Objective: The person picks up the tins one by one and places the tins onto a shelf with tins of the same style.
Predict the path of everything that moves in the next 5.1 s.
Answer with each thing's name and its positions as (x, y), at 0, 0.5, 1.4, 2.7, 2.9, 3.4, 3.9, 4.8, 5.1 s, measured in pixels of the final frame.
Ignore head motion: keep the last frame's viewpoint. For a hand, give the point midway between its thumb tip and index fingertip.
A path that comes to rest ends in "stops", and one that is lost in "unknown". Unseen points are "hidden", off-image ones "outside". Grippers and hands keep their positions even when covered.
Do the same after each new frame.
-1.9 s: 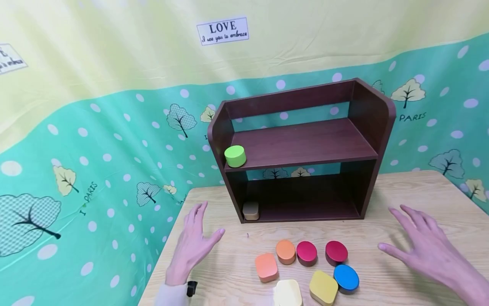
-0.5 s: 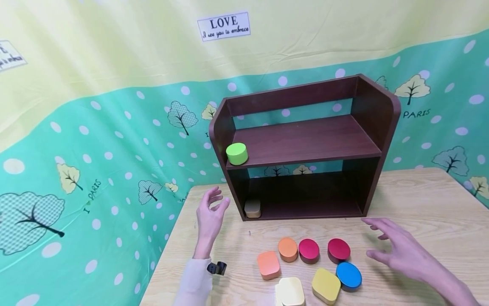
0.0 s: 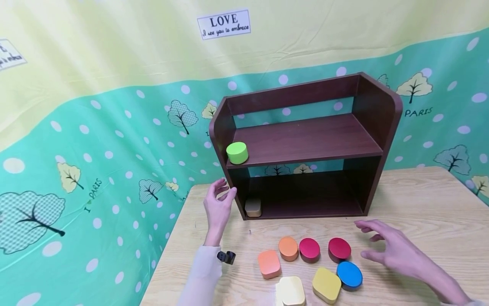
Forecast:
round dark red tin: (339, 250) (339, 250) (339, 250) (335, 247) (334, 247) (330, 242) (322, 233) (300, 214) (293, 207)
right hand: (357, 242) (353, 247) (340, 250) (332, 250) (332, 250) (328, 245) (319, 235) (296, 215) (289, 208)

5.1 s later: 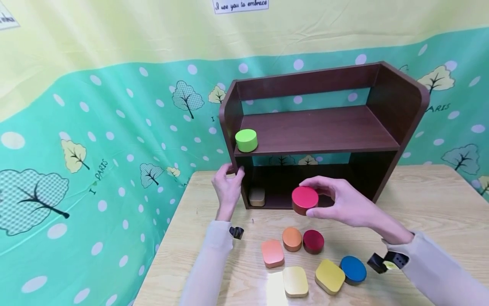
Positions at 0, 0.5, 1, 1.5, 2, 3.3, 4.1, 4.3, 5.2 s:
round dark red tin: (305, 201) (295, 187) (287, 173) (280, 160) (277, 149) (273, 140) stops
right hand: (301, 201) (292, 186) (282, 172) (276, 158) (273, 147) (269, 137) (270, 139) (271, 138) (293, 147)

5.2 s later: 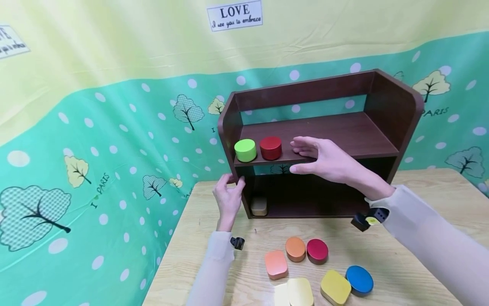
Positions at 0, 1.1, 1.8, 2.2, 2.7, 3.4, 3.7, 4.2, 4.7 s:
right hand: (290, 154) (322, 178) (340, 196) (349, 207) (359, 219) (364, 247) (365, 256) (363, 264) (362, 275)

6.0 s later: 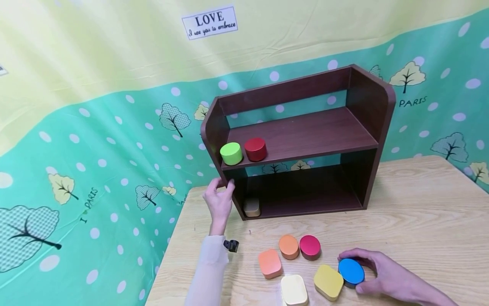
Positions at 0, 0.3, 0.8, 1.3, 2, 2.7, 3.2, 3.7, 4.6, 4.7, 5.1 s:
round blue tin: (351, 273) (351, 272) (351, 272) (351, 272) (352, 270) (352, 263) (347, 259) (342, 255) (330, 242) (328, 242) (322, 237)
right hand: (347, 275) (347, 275) (347, 275) (348, 274) (348, 271) (348, 265) (343, 260) (339, 255) (325, 243) (324, 243) (318, 238)

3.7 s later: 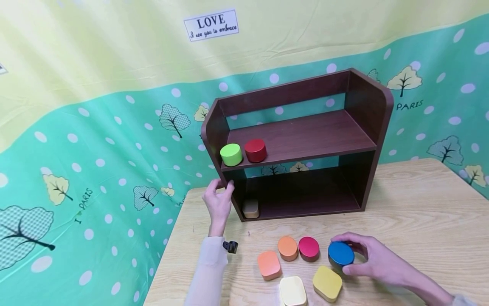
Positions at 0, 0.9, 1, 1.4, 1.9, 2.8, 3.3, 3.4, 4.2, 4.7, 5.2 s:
round blue tin: (341, 256) (329, 243) (327, 243) (321, 238) (317, 230) (308, 213) (307, 208) (306, 207) (302, 195) (299, 186) (295, 174)
right hand: (337, 256) (324, 243) (323, 243) (317, 238) (310, 231) (302, 214) (301, 208) (300, 207) (297, 194) (294, 184) (290, 173)

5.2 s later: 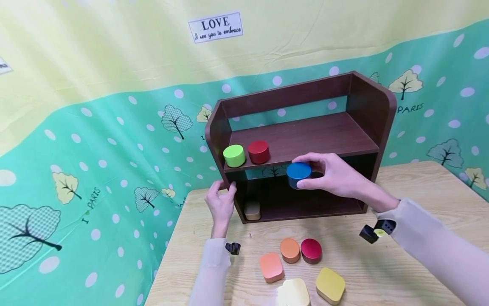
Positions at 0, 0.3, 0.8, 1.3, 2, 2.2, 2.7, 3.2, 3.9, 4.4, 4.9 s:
round blue tin: (299, 175) (297, 169) (293, 163) (292, 157) (287, 150) stops
right hand: (293, 174) (291, 167) (288, 160) (288, 154) (282, 147) (282, 145) (282, 145) (281, 146) (286, 145) (299, 149) (309, 156)

